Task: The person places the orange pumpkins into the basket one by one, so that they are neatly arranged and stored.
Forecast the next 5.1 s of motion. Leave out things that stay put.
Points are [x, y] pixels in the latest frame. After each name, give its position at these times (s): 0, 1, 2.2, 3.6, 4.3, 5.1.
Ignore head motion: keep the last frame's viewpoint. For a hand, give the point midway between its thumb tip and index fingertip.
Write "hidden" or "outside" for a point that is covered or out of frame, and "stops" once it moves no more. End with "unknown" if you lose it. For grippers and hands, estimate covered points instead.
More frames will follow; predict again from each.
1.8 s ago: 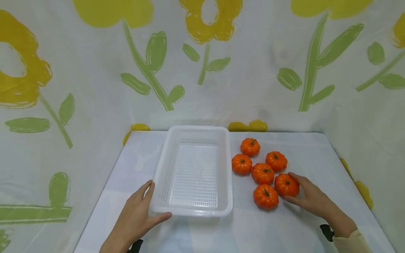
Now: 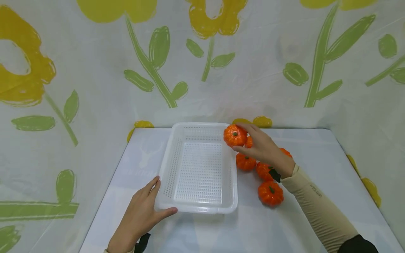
small orange pumpkin: [235, 136] [193, 132] [188, 147] stops
right hand: [234, 137] [189, 132] [186, 148] [210, 145] [270, 142] [281, 158]

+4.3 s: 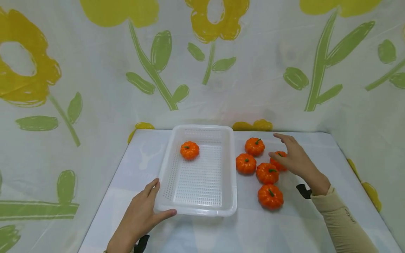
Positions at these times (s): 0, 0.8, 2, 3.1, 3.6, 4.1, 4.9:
small orange pumpkin: [279, 160] [279, 160] [282, 155] [250, 134] [227, 130] [213, 140] [210, 150]
right hand: [271, 145] [282, 161] [284, 155] [251, 134] [227, 129] [212, 140] [208, 151]

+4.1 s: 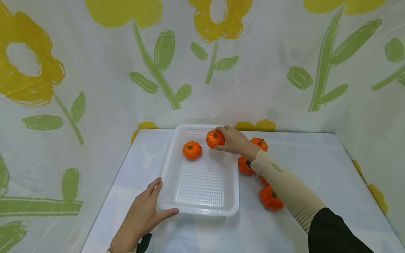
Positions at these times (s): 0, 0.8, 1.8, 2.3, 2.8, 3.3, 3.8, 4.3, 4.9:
small orange pumpkin: [215, 139] [212, 150] stops
small orange pumpkin: [259, 145] [259, 145] [259, 145] [259, 145] [259, 145] [257, 146] [257, 142] [247, 132] [223, 135]
right hand: [214, 139] [210, 150] [212, 140] [241, 133] [256, 144] [257, 146] [258, 143] [248, 133] [222, 137]

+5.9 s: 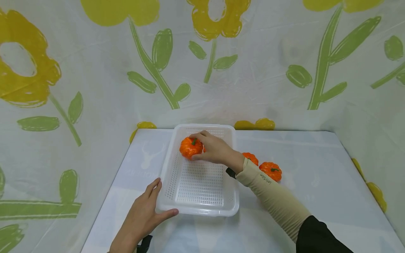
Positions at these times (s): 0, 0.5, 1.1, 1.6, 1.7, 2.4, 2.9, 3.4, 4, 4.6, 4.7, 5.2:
small orange pumpkin: [191, 148] [188, 161] [187, 166] stops
right hand: [189, 149] [186, 161] [184, 166] [185, 167] [185, 167] [186, 158] [210, 155] [250, 161] [279, 182] [278, 196] [277, 196] [274, 195]

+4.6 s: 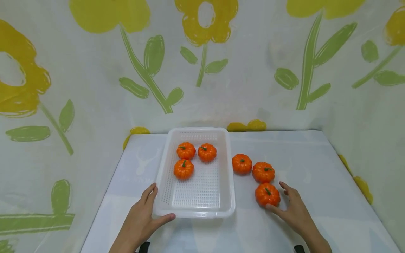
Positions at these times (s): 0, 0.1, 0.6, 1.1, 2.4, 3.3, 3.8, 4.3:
small orange pumpkin: [267, 195] [267, 195] [265, 194] [284, 188] [235, 153] [209, 167] stops
right hand: [272, 195] [271, 194] [268, 194] [285, 185] [231, 149] [206, 165] [203, 168] [203, 168]

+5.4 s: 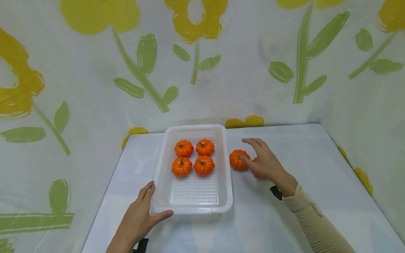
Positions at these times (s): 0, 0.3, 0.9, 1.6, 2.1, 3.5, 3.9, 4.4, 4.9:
small orange pumpkin: [257, 167] [257, 167] [261, 166] [262, 157] [246, 147] [176, 167] [175, 182] [179, 191] [178, 192]
right hand: [240, 150] [257, 156] [262, 167] [264, 158] [247, 149] [175, 167] [173, 182] [176, 193] [176, 194]

